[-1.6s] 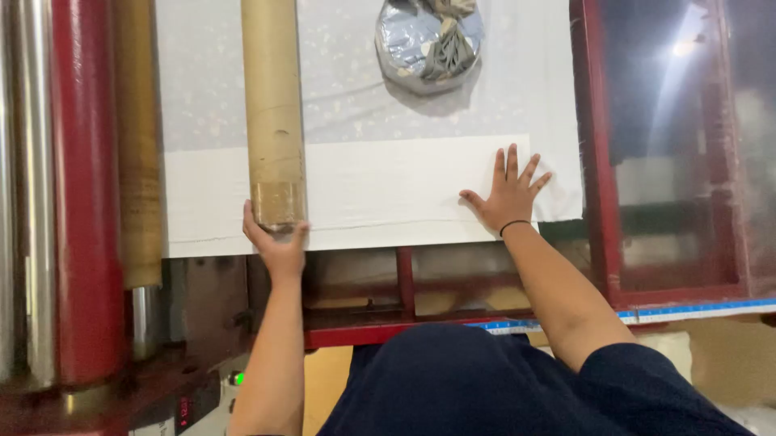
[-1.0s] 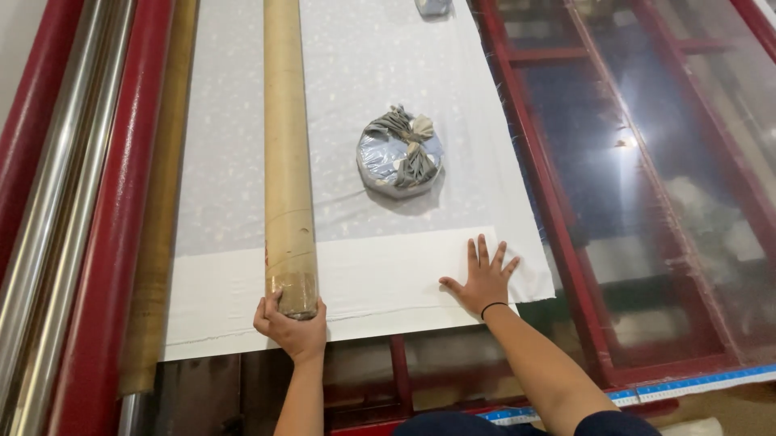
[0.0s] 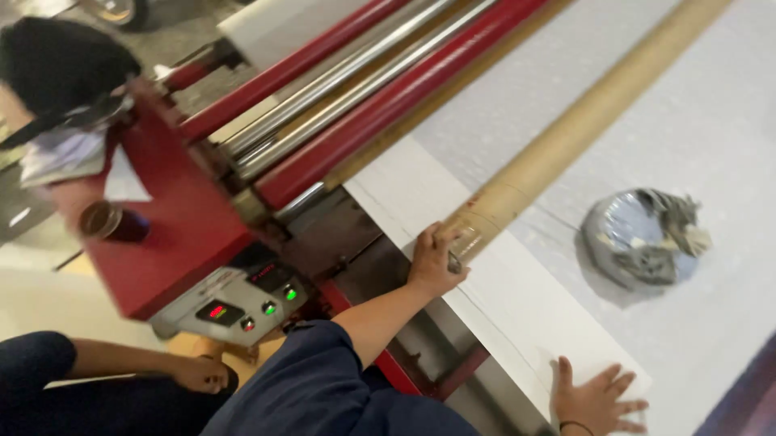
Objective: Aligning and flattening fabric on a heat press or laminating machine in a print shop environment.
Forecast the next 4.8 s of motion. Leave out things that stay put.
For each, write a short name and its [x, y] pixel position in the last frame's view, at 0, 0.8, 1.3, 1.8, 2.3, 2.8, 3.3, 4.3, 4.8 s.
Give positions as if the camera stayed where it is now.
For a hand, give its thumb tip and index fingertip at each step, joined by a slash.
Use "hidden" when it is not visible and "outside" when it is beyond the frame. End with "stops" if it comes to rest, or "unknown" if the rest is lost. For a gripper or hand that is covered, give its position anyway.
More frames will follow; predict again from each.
long cardboard tube: [588, 121] [560, 180] [499, 164] [440, 149] [535, 150] [527, 155] [567, 180] [518, 225] [518, 225]
white fabric sheet: [588, 206] [588, 206] [588, 206] [588, 206] [588, 206] [588, 206] [588, 206] [588, 206] [547, 251]
left hand: [466, 267]/[457, 228] [474, 309]/[450, 261] unknown
right hand: [557, 356]/[621, 362] [577, 375]/[648, 379] [511, 253]/[546, 202] [526, 330]/[577, 301] [540, 355]/[597, 357] [537, 351]/[591, 353] [548, 377]/[611, 387] [540, 365]/[609, 371] [542, 366]/[612, 374]

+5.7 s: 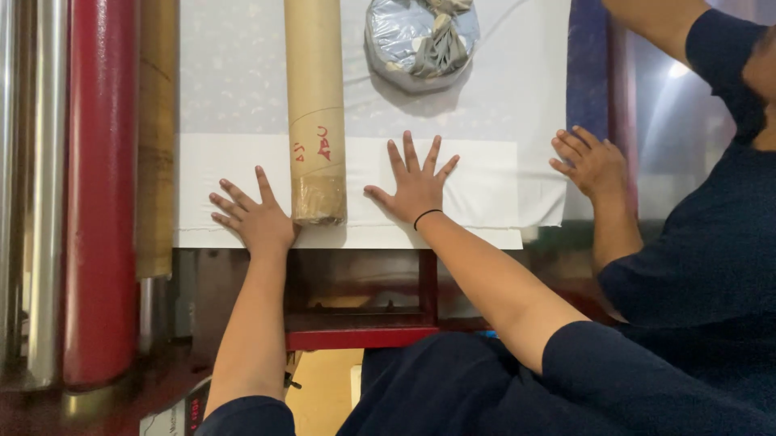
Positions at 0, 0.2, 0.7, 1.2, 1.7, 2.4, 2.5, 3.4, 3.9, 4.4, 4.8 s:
white fabric sheet: [370, 121] [367, 127] [366, 137] [365, 142] [349, 114] [348, 109] [348, 113] [361, 128] [359, 117] [359, 114] [353, 119]
left hand: [294, 208]/[254, 168] [292, 212]/[252, 172] [289, 222]/[248, 177] [288, 216]/[262, 178] [294, 210]/[258, 172] [304, 211]/[260, 170] [303, 211]/[258, 171] [304, 197]/[269, 158] [283, 206]/[269, 159] [305, 210]/[266, 161] [299, 208]/[264, 163]
right hand: [365, 190]/[392, 142] [374, 206]/[400, 154] [391, 219]/[428, 167] [394, 224]/[431, 171] [386, 177]/[430, 147] [404, 193]/[438, 137] [406, 199]/[441, 141] [412, 218]/[448, 162] [407, 213]/[446, 155] [358, 189]/[380, 134] [372, 203]/[401, 148]

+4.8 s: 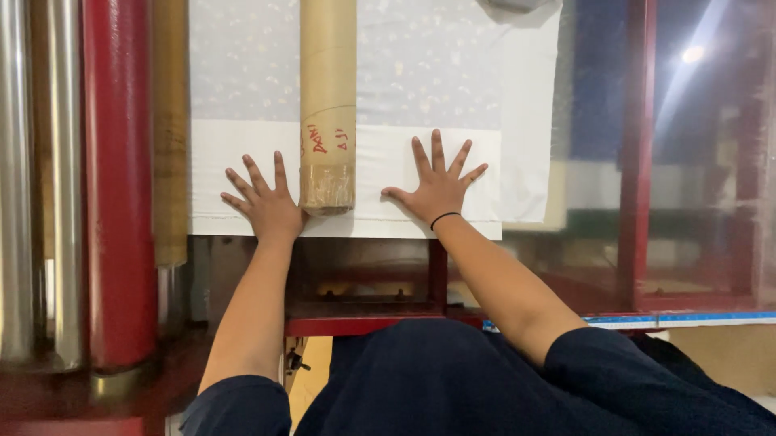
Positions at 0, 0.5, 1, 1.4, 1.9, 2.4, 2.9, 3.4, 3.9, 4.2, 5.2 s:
long cardboard tube: [327, 103] [327, 103] [334, 73] [340, 61] [338, 115] stops
white fabric sheet: [371, 115] [363, 115] [364, 90] [368, 80] [371, 98] [369, 118] [368, 130] stops
left hand: [309, 199]/[275, 153] [302, 189]/[268, 155] [375, 204]/[311, 179] [369, 193]/[315, 173] [283, 173]/[251, 156] [307, 194]/[264, 159] [304, 205]/[262, 160] [309, 206]/[263, 162] [307, 209]/[265, 164] [308, 206]/[262, 163] [292, 176]/[250, 150]
right hand: [383, 197]/[414, 141] [392, 197]/[431, 143] [388, 198]/[427, 144] [388, 195]/[428, 142] [391, 196]/[429, 143] [389, 199]/[427, 144] [386, 199]/[427, 144] [382, 185]/[421, 137] [369, 199]/[377, 145] [371, 210]/[378, 152] [379, 231]/[377, 169]

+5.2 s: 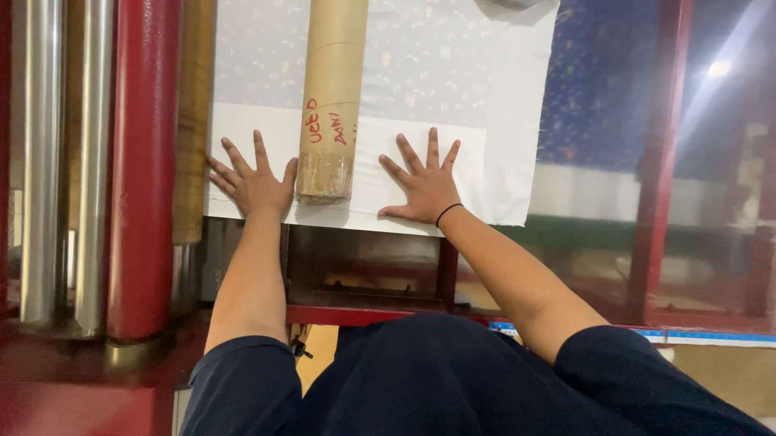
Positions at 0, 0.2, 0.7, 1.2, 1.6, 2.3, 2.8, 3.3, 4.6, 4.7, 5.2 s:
long cardboard tube: [332, 97] [332, 97] [332, 97] [332, 97] [332, 97] [332, 97] [332, 97] [312, 34] [363, 46] stops
white fabric sheet: [377, 113] [376, 109] [374, 111] [364, 98] [363, 103] [362, 101] [363, 89] [365, 70] [358, 81] stops
left hand: [295, 160]/[255, 132] [294, 159]/[254, 131] [285, 136]/[260, 136] [405, 138]/[395, 105] [409, 178]/[405, 139] [260, 79]/[275, 97] [266, 165]/[257, 113] [280, 182]/[261, 130] [300, 181]/[255, 140] stops
right hand: [379, 219]/[380, 157] [378, 217]/[381, 155] [377, 216]/[380, 157] [398, 187]/[401, 156] [406, 156]/[418, 138] [374, 193]/[397, 124] [370, 195]/[392, 125] [369, 195]/[392, 127] [367, 200]/[388, 128] stops

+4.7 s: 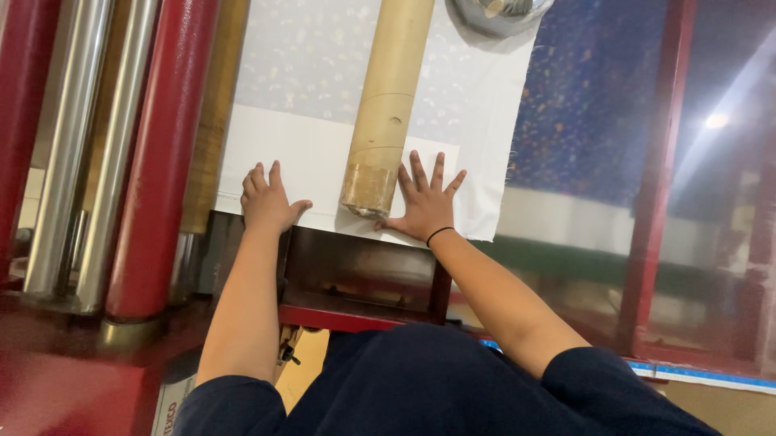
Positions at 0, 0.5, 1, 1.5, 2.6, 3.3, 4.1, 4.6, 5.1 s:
white fabric sheet: [376, 115] [374, 114] [373, 114] [375, 114] [373, 109] [372, 103] [376, 95] [377, 90] [379, 85]
left hand: [310, 204]/[270, 162] [308, 204]/[269, 161] [306, 202]/[268, 158] [305, 203]/[268, 158] [302, 204]/[274, 170] [299, 203]/[285, 183] stops

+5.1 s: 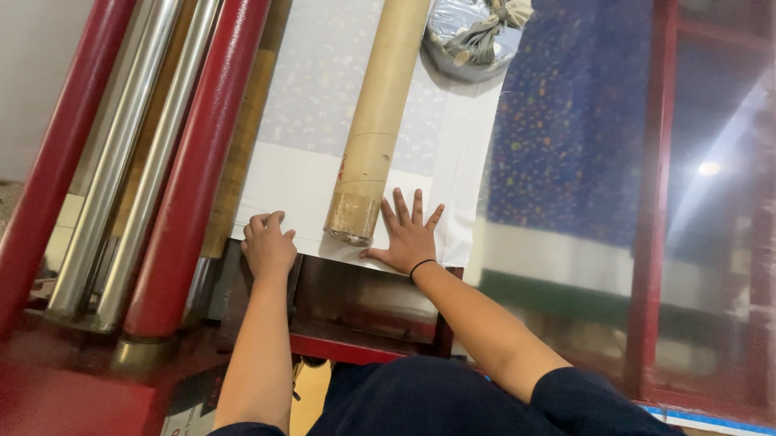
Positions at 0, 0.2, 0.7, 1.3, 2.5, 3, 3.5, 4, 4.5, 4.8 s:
long cardboard tube: [378, 117] [378, 117] [378, 117] [378, 117] [357, 127] [359, 128] [360, 133] stops
left hand: [292, 232]/[280, 214] [292, 232]/[279, 214] [288, 231]/[278, 214] [305, 230]/[273, 211] [363, 231]/[313, 201] [361, 231]/[310, 200] [364, 232]/[310, 201] [360, 231]/[307, 201] stops
right hand: [359, 257]/[385, 198] [359, 257]/[386, 199] [358, 258]/[395, 196] [370, 235]/[393, 194] [364, 240]/[388, 196] [363, 241]/[387, 196] stops

